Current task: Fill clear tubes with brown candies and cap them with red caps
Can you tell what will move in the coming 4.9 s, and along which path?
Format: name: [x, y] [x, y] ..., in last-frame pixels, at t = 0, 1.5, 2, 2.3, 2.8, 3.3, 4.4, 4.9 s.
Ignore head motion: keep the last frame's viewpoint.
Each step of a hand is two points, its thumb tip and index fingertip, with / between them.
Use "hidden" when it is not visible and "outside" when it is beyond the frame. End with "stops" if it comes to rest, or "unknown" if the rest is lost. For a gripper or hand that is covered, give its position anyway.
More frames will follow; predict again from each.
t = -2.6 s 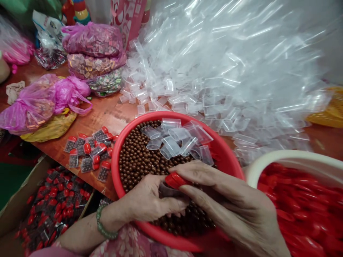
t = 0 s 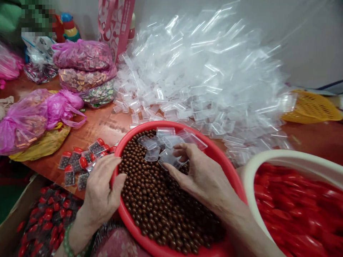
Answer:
clear tube of brown candies: [169, 156] [170, 197] [165, 195] [165, 186] [165, 187] [157, 183] [169, 193] [161, 186]
clear plastic tube: [204, 163] [204, 163] [204, 163] [204, 163] [202, 159] [196, 183] [180, 176] [180, 176]
left hand: [121, 174]/[123, 161] [168, 198]/[180, 197] [170, 201]/[170, 182] [181, 201]/[171, 177] [187, 199]/[175, 185] [180, 201]/[165, 178] [186, 201]/[177, 190] [184, 198]/[172, 186]
right hand: [167, 162]/[173, 151] [166, 181]/[168, 192] [198, 188]/[186, 183] [208, 172]/[205, 166] [201, 167]/[200, 164] [200, 191]/[188, 182] [214, 160]/[206, 163] [220, 217]/[208, 205]

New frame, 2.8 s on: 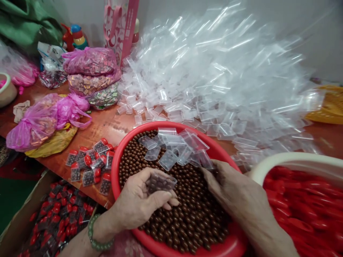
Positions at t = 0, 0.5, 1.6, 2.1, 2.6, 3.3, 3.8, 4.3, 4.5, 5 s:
clear tube of brown candies: [160, 183] [153, 179] [165, 190] [157, 183] [153, 182] [152, 183] [155, 187] [160, 193] [159, 194] [164, 194]
red cap: hidden hidden hidden [193, 204] [176, 203] [169, 195] [208, 188] hidden hidden hidden
clear plastic tube: [205, 161] [196, 182] [180, 176] stops
left hand: [179, 194]/[171, 182] [173, 196]/[162, 176] [180, 197]/[174, 187] [177, 194]/[169, 183] [173, 192]/[164, 182] [172, 198]/[163, 181] [155, 204]/[166, 182] [172, 205]/[172, 195] [176, 208]/[178, 202] [170, 205]/[171, 203]
right hand: [203, 168]/[204, 166] [198, 191]/[188, 182] [218, 161]/[210, 164] [214, 214]/[204, 203] [186, 219]/[176, 217] [173, 204]/[168, 186] [189, 181]/[192, 178] unknown

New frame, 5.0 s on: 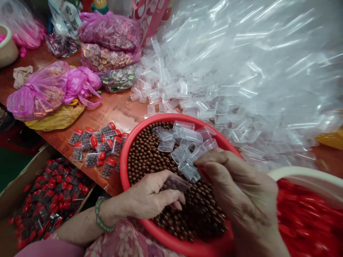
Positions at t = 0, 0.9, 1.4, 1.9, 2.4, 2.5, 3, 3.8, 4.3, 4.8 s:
clear tube of brown candies: [176, 184] [173, 183] [170, 178] [173, 178] [172, 177] [171, 178] [174, 183] [174, 185] [192, 196] [194, 194]
red cap: hidden [177, 172] [182, 173] [186, 169] [180, 168] [178, 169] [183, 175] [180, 174] [213, 172] [216, 189]
left hand: [182, 195]/[183, 194] [179, 197]/[184, 195] [177, 188]/[177, 186] [178, 189]/[182, 189] [176, 188]/[186, 179] [176, 188]/[185, 180] [177, 193]/[178, 196] [182, 196]/[177, 197] [191, 194]/[204, 193] [205, 207]/[209, 189]
right hand: [200, 161]/[196, 173] [179, 166]/[180, 172] [181, 176]/[176, 167] [184, 167]/[187, 161] [178, 173]/[177, 162] [178, 174]/[177, 163] [181, 179]/[179, 168] [178, 176]/[179, 170] [216, 171]/[210, 165] [216, 193]/[225, 184]

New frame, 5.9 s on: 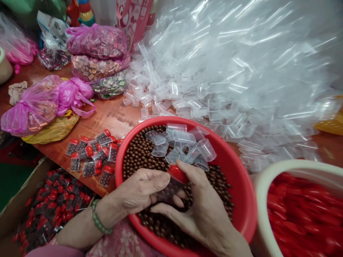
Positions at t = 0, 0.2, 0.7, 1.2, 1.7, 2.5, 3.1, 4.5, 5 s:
clear tube of brown candies: [169, 188] [174, 189] [166, 191] [175, 204] [174, 202] [173, 213] [174, 202] [169, 216] [95, 154]
red cap: [178, 174] [181, 175] [171, 177] [179, 190] [178, 182] [180, 196] [178, 191] [173, 201] [101, 145]
left hand: [173, 178]/[183, 199] [177, 177]/[186, 203] [168, 158]/[188, 196] [172, 167]/[176, 194] [164, 158]/[195, 201] [186, 181]/[184, 202] [195, 204]/[194, 204] [170, 182]/[175, 210] [105, 150]/[100, 138]
right hand: [156, 200]/[175, 161] [162, 188]/[176, 159] [163, 194]/[166, 165] [163, 206]/[170, 178] [165, 204]/[176, 170] [161, 214]/[171, 186] [172, 211]/[178, 184] [162, 213]/[165, 183] [205, 179]/[204, 167]

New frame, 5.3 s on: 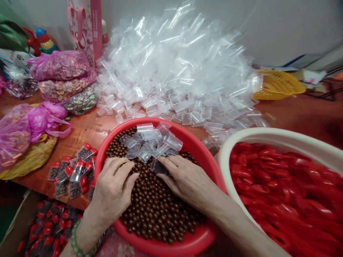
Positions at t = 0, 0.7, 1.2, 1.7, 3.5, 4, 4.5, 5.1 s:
clear plastic tube: [159, 166] [157, 170] [154, 173] hidden [147, 189] [150, 192] [147, 193] [148, 200]
left hand: [134, 172]/[136, 165] [136, 180]/[147, 169] [141, 183]/[148, 169] [151, 201]/[149, 171] [160, 197]/[160, 186] [159, 199]/[160, 185] [160, 202]/[159, 187] [161, 209]/[165, 202]
right hand: [160, 171]/[155, 161] [161, 177]/[154, 180] [153, 181]/[149, 170] [146, 178]/[154, 180] [220, 172]/[217, 167] unknown

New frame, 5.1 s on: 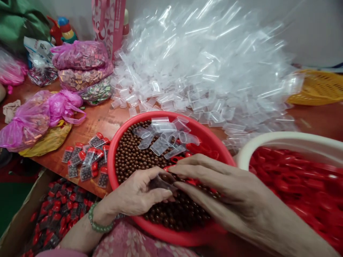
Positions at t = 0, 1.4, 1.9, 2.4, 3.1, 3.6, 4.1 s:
clear plastic tube: [162, 183] [161, 184] [165, 191] [169, 189] [168, 193] [172, 194] [170, 189]
red cap: hidden [194, 176] [187, 193] [198, 176] [176, 186] [178, 188] [178, 183]
left hand: [175, 193]/[178, 189] [172, 191]/[173, 185] [180, 195]/[180, 193] [188, 200]/[189, 196] [186, 206]/[181, 205] [187, 206]/[183, 204] [198, 206]/[186, 202]
right hand: [183, 180]/[168, 179] [193, 186]/[193, 179] [177, 198]/[167, 180] [196, 182]/[192, 164] [181, 189]/[173, 183] [186, 193]/[175, 183] [162, 192]/[174, 165]

